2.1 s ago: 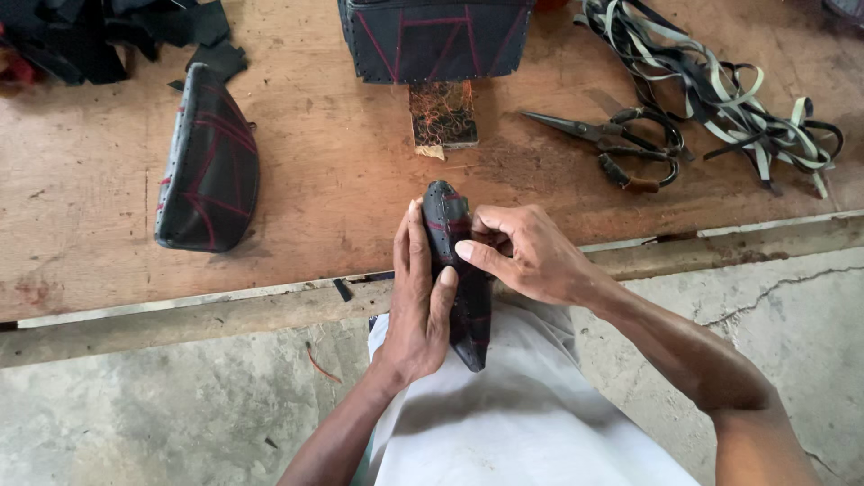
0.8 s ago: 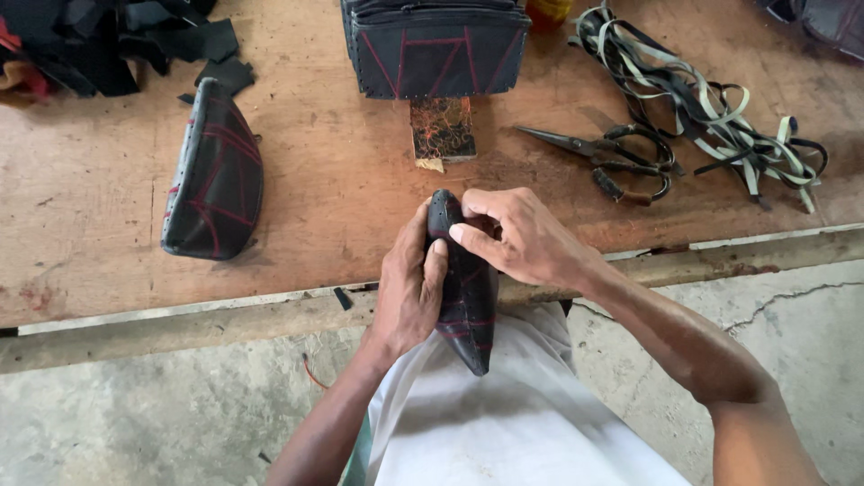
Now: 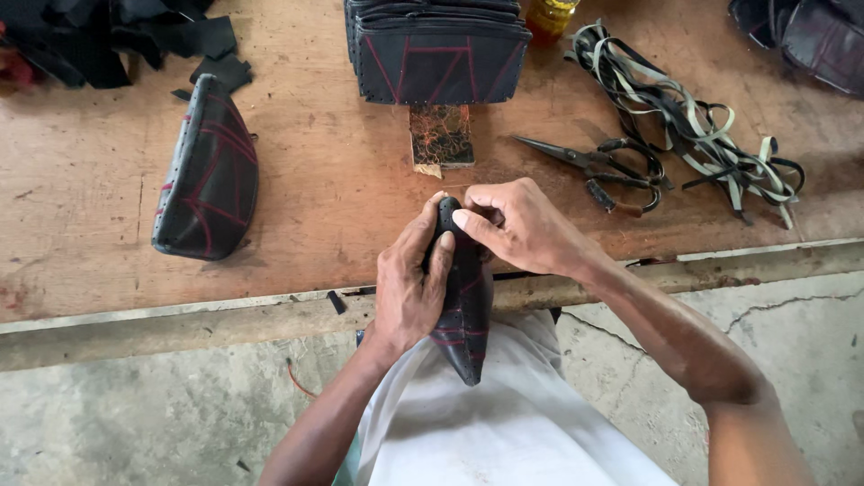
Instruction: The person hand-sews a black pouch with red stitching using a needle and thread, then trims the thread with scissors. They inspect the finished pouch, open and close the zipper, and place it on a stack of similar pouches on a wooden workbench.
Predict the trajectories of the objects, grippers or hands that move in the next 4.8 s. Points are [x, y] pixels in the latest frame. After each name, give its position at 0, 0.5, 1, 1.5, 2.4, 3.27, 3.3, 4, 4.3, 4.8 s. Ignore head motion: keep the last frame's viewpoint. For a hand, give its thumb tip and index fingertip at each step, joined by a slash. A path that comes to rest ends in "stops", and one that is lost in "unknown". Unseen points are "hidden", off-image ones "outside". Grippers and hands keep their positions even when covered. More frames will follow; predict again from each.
black pouch with red stitching: [460, 289] [462, 286] [455, 273] [449, 237] [446, 233] [459, 236] [458, 241] [401, 210] [386, 224] [384, 232]
left hand: [447, 235]/[435, 194] [442, 232]/[438, 193] [431, 230]/[427, 199] [459, 307]/[404, 214] [449, 244]/[416, 167] [451, 241]/[434, 159] [451, 243]/[437, 158] [427, 245]/[389, 190] [393, 277]/[359, 218] [390, 291]/[377, 250]
right hand: [458, 218]/[479, 225] [465, 228]/[478, 235] [454, 292]/[483, 255] [470, 272]/[483, 245] [458, 268]/[479, 242] [458, 224]/[478, 195] [456, 225]/[476, 195] [426, 239]/[432, 186] [429, 253]/[417, 231] [409, 277]/[400, 250]

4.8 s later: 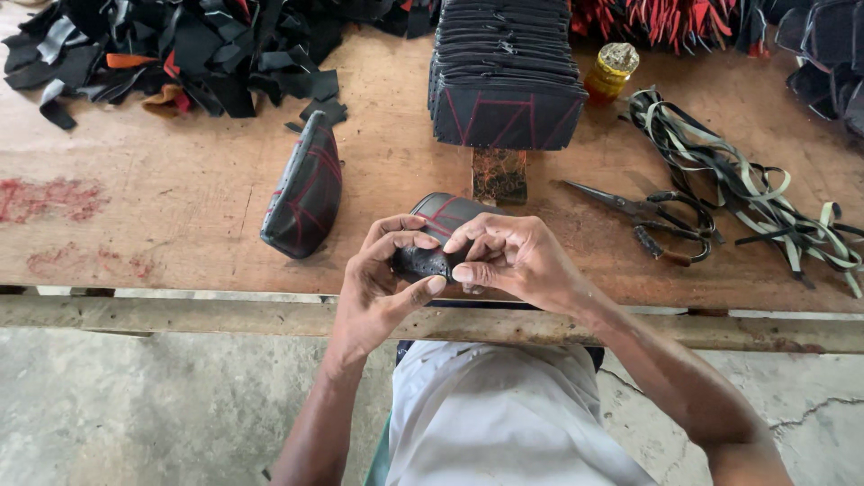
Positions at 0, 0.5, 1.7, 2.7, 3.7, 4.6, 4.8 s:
black pouch with red stitching: [440, 234] [449, 240] [454, 243] [454, 243] [438, 222] [431, 222] [432, 227]
left hand: [442, 284]/[433, 249] [450, 302]/[441, 264] [452, 305]/[426, 224] [446, 315]/[440, 265] [429, 279]/[427, 233] [430, 273]/[431, 231] [436, 270]/[415, 223]
right hand: [458, 274]/[451, 252] [465, 298]/[460, 267] [462, 305]/[466, 280] [456, 318]/[462, 299] [440, 265]/[437, 250] [437, 262]/[440, 247] [450, 268]/[449, 256]

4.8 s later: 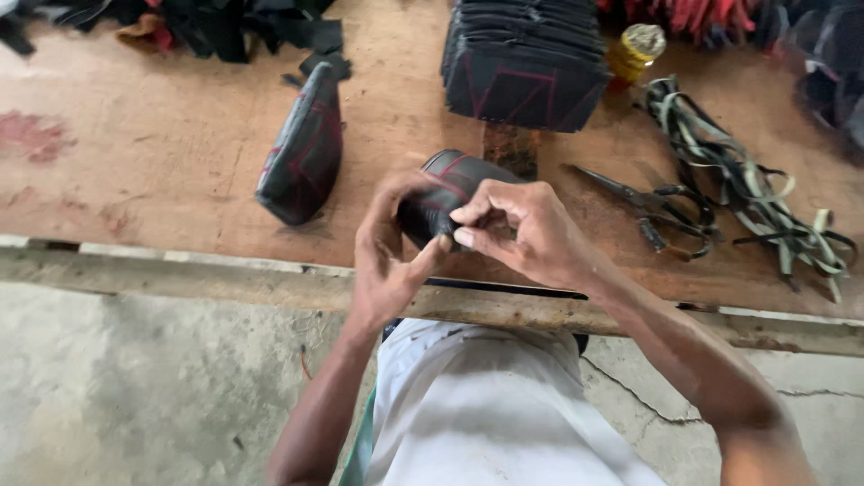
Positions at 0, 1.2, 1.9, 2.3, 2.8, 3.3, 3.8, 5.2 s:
black pouch with red stitching: [447, 194] [484, 209] [481, 210] [476, 206] [472, 198] [471, 200] [465, 171] [446, 192]
left hand: [448, 240]/[430, 188] [490, 290]/[489, 213] [463, 242]/[477, 200] [470, 241]/[473, 197] [479, 247]/[472, 197] [485, 253]/[475, 196] [475, 267]/[485, 241] [436, 251]/[428, 217]
right hand: [461, 240]/[460, 228] [493, 282]/[511, 265] [492, 249]/[504, 235] [497, 246]/[511, 229] [503, 251]/[508, 232] [511, 254]/[517, 241] [551, 190]/[515, 163] [460, 244]/[448, 207]

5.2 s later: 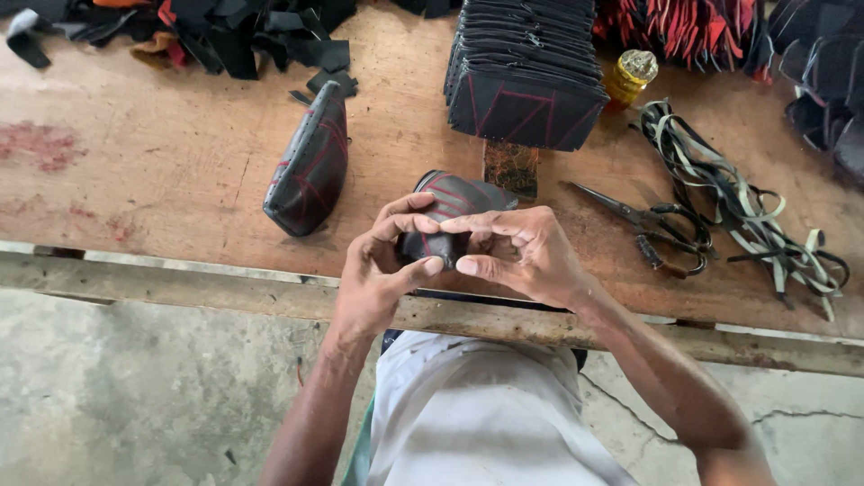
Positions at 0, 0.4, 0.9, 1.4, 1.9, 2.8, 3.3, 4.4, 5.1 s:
black pouch with red stitching: [450, 213] [442, 217] [445, 217] [460, 216] [459, 225] [459, 221] [454, 223] [460, 229] [472, 224]
left hand: [440, 270]/[432, 237] [443, 270]/[410, 221] [450, 269]/[422, 229] [464, 273]/[440, 233] [463, 285]/[441, 237] [452, 243]/[455, 188] [458, 238]/[467, 174] [465, 264]/[476, 198] [479, 290]/[464, 257]
right hand: [463, 264]/[451, 228] [463, 267]/[453, 233] [469, 266]/[461, 238] [484, 275]/[473, 245] [479, 283]/[474, 254] [483, 243]/[479, 223] [484, 247]/[488, 224] [491, 252]/[490, 234] [497, 277]/[495, 270]

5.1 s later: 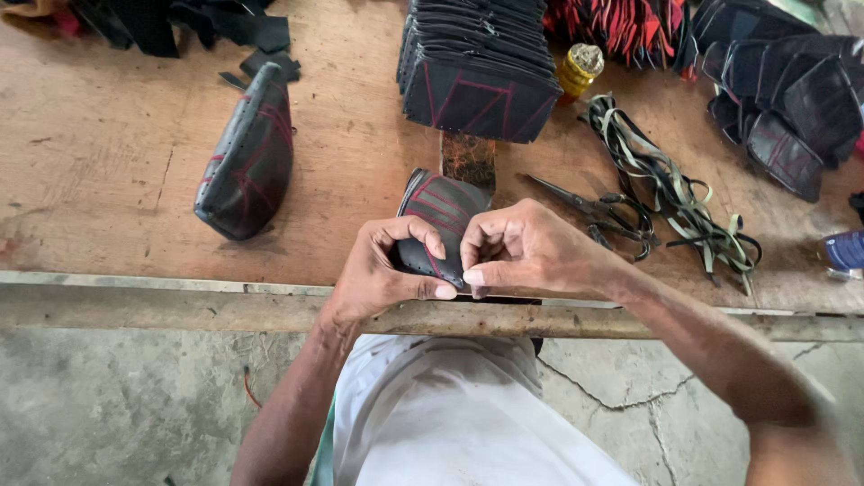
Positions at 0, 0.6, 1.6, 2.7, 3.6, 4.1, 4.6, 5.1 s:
black pouch with red stitching: [443, 225] [437, 225] [428, 228] [468, 237] [475, 251] [542, 229] stops
thin black and cream leather strip: hidden hidden hidden hidden hidden [719, 96] outside [675, 129]
left hand: [452, 294]/[436, 260] [437, 290]/[421, 247] [421, 266]/[410, 239] [423, 275]/[423, 229] [462, 162]/[451, 171] [682, 136]/[704, 83] outside [701, 126]/[658, 152]
right hand: [472, 281]/[469, 273] [474, 246]/[490, 226] [460, 261]/[460, 245] [469, 303]/[462, 229] [597, 146]/[610, 146] [717, 116]/[716, 115] [655, 175]/[656, 162] [649, 174]/[671, 158]

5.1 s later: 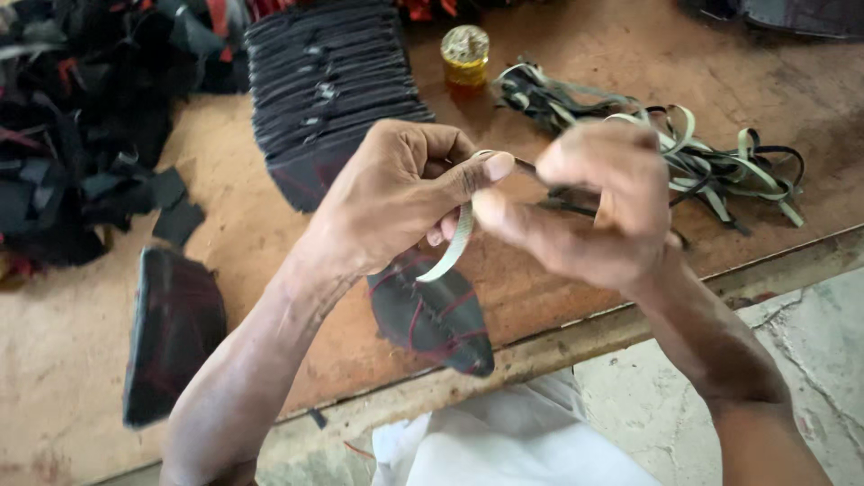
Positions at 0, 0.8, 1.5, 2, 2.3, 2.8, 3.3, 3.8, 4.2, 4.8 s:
black pouch with red stitching: [432, 313] [406, 313] [246, 425] [244, 381] [269, 387] [255, 399] [225, 415] [214, 448] [224, 440] [216, 434]
thin black and cream leather strip: [483, 169] [506, 363] [427, 300] [426, 356] [433, 404] [320, 425] [316, 410] [322, 422] [352, 456] [324, 451]
left hand: [506, 159]/[483, 199] [374, 319]/[361, 281] [219, 393]/[141, 374] [268, 375]/[212, 369] [328, 391]/[270, 334] [312, 381]/[293, 358] [314, 379]/[246, 359] [295, 399]/[211, 369] [303, 403]/[278, 370] [313, 403]/[291, 372]
right hand: [486, 229]/[479, 226] [453, 305]/[456, 291] [460, 217]/[463, 213] [421, 302]/[406, 277] [369, 378]/[361, 383] [325, 413]/[318, 415] [307, 385]/[296, 384] [292, 392]/[283, 386] [315, 424]/[312, 403] [294, 430]/[302, 407]

